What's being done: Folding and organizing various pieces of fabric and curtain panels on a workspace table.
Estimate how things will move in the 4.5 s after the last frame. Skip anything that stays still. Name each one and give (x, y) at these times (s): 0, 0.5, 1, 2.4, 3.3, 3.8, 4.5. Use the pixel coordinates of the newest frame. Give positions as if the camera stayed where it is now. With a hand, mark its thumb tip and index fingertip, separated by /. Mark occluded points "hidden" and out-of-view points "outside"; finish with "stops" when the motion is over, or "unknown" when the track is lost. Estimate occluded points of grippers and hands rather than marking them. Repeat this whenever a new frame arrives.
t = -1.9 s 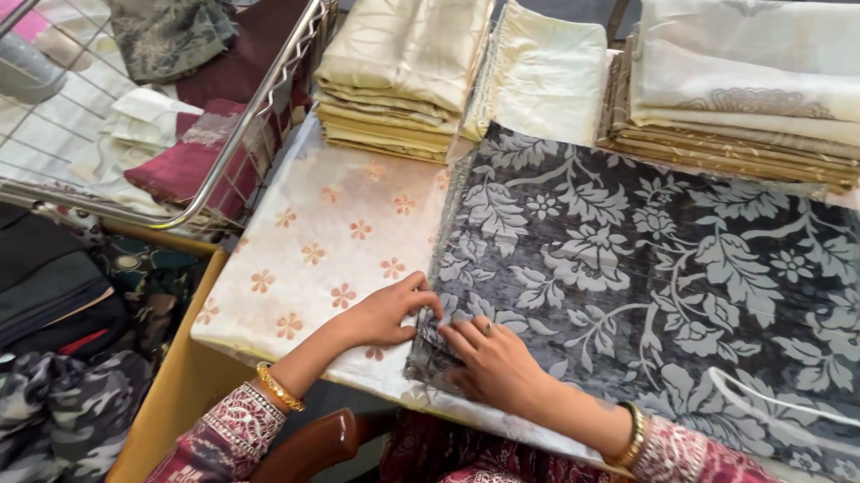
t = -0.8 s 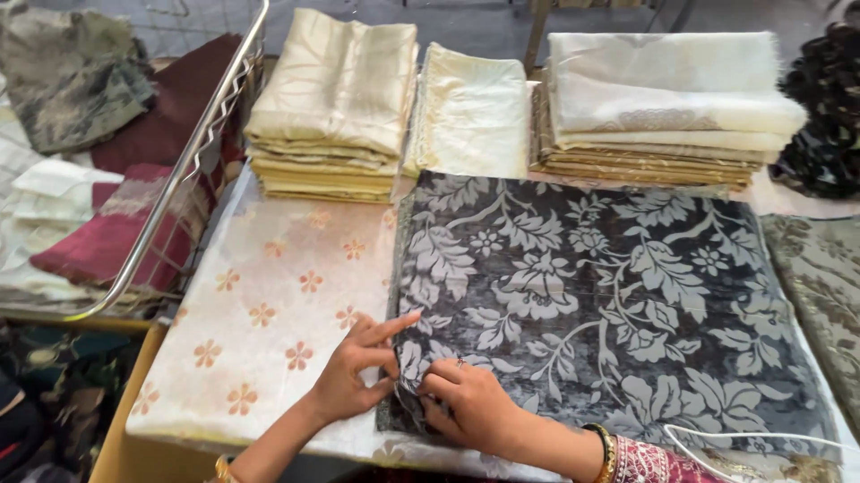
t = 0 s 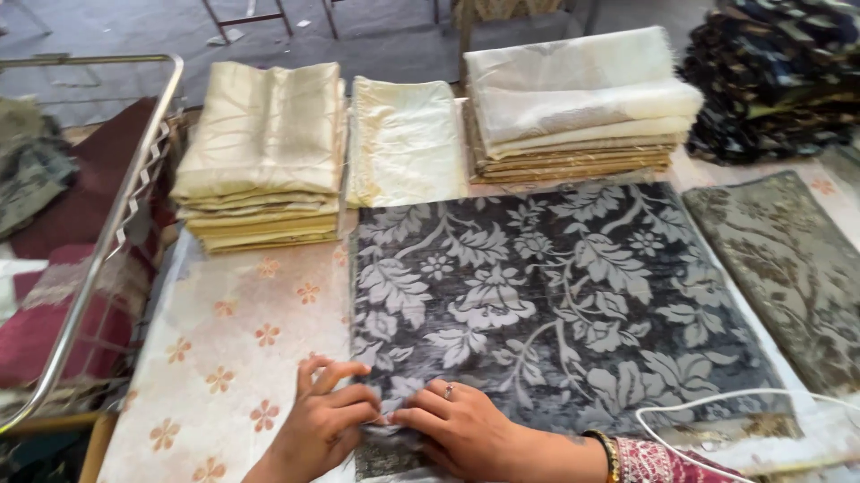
dark blue-grey floral fabric: (554, 315) (502, 299) (508, 290) (500, 295) (607, 135) (542, 287) (491, 263)
left hand: (356, 427)/(374, 420) (317, 396)/(326, 395) (337, 304)/(340, 294) (340, 311)/(332, 317) (283, 184)/(307, 170) (355, 376)/(370, 364) (365, 372)/(379, 365)
right hand: (428, 452)/(397, 421) (644, 366)/(627, 356) (724, 303)/(724, 292) (711, 301)/(711, 297) outside (784, 387)/(790, 379) (476, 294)/(483, 287)

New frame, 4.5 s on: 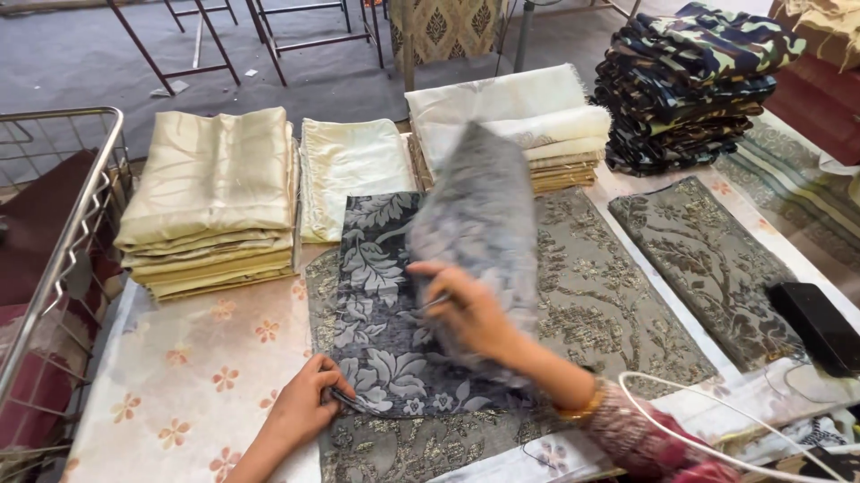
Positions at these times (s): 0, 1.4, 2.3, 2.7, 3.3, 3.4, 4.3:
dark blue-grey floral fabric: (443, 282) (418, 299) stops
left hand: (332, 405)/(347, 397) (359, 286)/(342, 256) (354, 293)/(338, 287) (354, 298)/(337, 277) (352, 303)/(345, 282) (355, 306)/(348, 292) (349, 316)/(340, 295)
right hand: (429, 311)/(435, 304) (382, 399)/(359, 370) (482, 279)/(487, 248) (483, 278)/(488, 249) (469, 292)/(465, 268) (464, 299)/(457, 278) (451, 329)/(441, 314)

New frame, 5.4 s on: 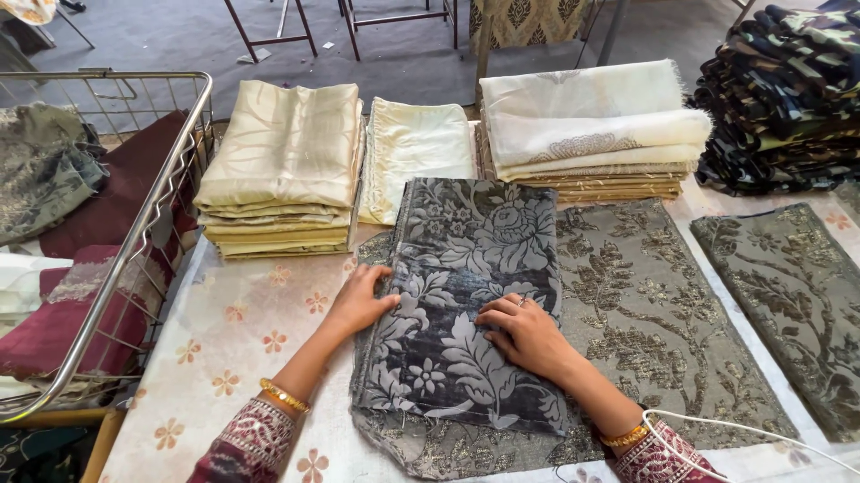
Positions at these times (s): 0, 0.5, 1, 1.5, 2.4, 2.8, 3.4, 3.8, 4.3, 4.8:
dark blue-grey floral fabric: (468, 299) (468, 299) (465, 301) (466, 306) (483, 304) (502, 310) (518, 306) (526, 301) (513, 302) (516, 308)
left hand: (397, 298)/(387, 272) (408, 296)/(399, 265) (408, 293)/(395, 251) (406, 280)/(385, 240) (412, 287)/(396, 263) (426, 287)/(417, 273) (431, 293)/(438, 266) (440, 308)/(448, 272) (447, 315)/(441, 287) (448, 328)/(423, 275)
right hand: (486, 337)/(480, 323) (487, 336)/(481, 324) (488, 336)/(481, 323) (533, 291)/(540, 263) (553, 296)/(549, 265) (573, 301)/(566, 264) (567, 308)/(564, 267) (564, 316)/(566, 269) (549, 303)/(555, 263) (554, 312)/(564, 259)

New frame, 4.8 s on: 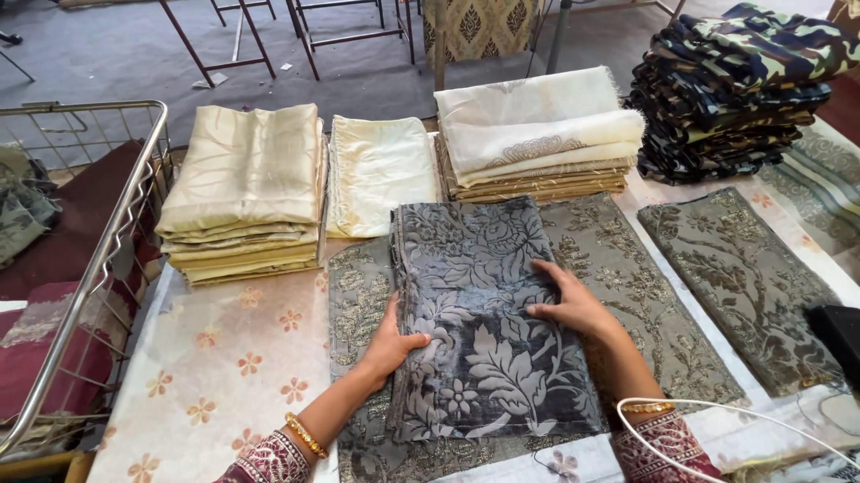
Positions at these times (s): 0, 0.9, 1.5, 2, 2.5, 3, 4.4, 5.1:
dark blue-grey floral fabric: (485, 311) (645, 278) (710, 288) (690, 283) stops
olive-grey and gold brocade fabric: (625, 288) (625, 288) (625, 288) (499, 342) (481, 341) (477, 334) (484, 386) (484, 386)
grey and gold leaf-patterned fabric: (21, 201) (21, 201) (21, 201) (21, 201) (21, 201) (21, 201) (21, 201) outside
left hand: (428, 339)/(398, 290) (426, 350)/(422, 318) (350, 358)/(317, 322) (469, 391)/(490, 373) (395, 345)/(415, 297) (368, 353)/(352, 304) (82, 255)/(62, 228) outside
right hand: (528, 312)/(532, 261) (718, 263)/(695, 217) (702, 271)/(703, 235) (544, 332)/(524, 298) (536, 312)/(516, 294) (506, 343)/(492, 305) (339, 399)/(311, 386) (347, 414)/(315, 388)

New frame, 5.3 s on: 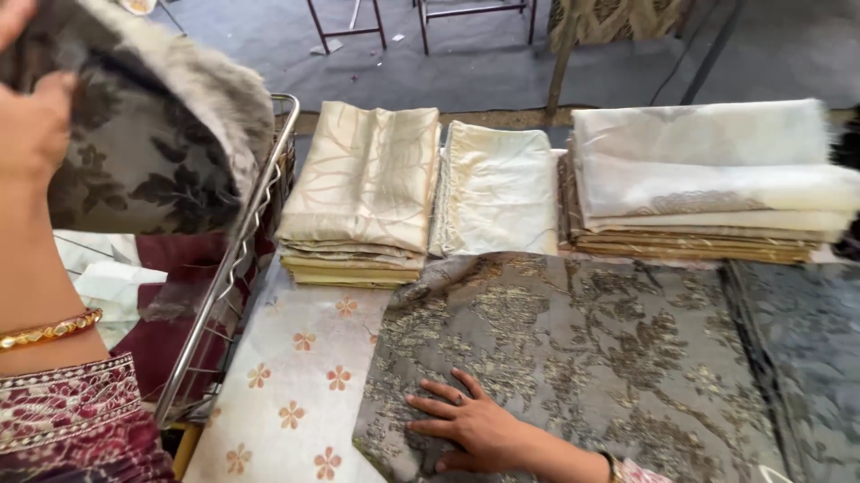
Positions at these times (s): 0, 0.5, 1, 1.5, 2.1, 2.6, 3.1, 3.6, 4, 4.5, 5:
grey and gold leaf-patterned fabric: (148, 127) (598, 256) (582, 326) (536, 324) (527, 359) (526, 359) (528, 364) (523, 360) (551, 356) (551, 356) (555, 365)
left hand: (68, 89)/(23, 30) (629, 363)/(657, 325) (612, 429)/(661, 387) (441, 369)/(433, 304) (455, 386)/(454, 352) (451, 327)/(440, 304) (456, 320)/(439, 285) (451, 317)/(432, 283) (535, 394)/(525, 376) (475, 300)/(459, 285) (541, 350)/(543, 339)
right hand: (444, 469)/(409, 427) (576, 408)/(560, 392) (667, 360)/(665, 343) (635, 387)/(652, 338) (643, 362)/(645, 320) (571, 361)/(564, 327) (571, 365)/(561, 331) (571, 366)/(559, 336) (564, 393)/(566, 346) (554, 407)/(551, 398) (587, 381)/(583, 375)

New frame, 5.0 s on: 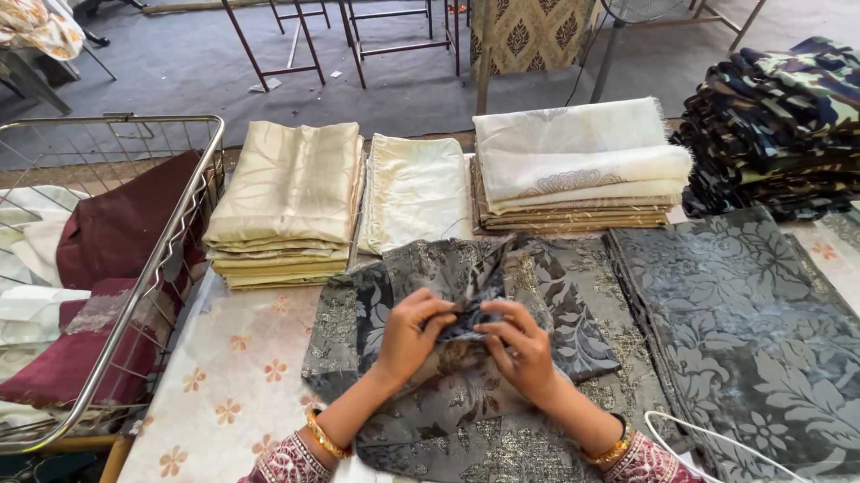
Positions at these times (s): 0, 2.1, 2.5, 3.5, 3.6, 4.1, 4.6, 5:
grey and gold leaf-patterned fabric: (464, 329) (625, 233) (666, 166) (573, 345) (579, 348) (569, 344) (528, 320) (542, 350)
left hand: (448, 315)/(450, 305) (340, 191)/(327, 186) (376, 135)/(374, 136) (423, 440)/(420, 415) (432, 368)/(422, 367) (414, 318)/(402, 287) (443, 303)/(461, 300) (433, 311)/(437, 263)
right hand: (488, 336)/(482, 329) outside outside (853, 417)/(818, 405) outside/(828, 392) (765, 369)/(791, 342) (488, 354)/(476, 342) (435, 383)/(424, 371)

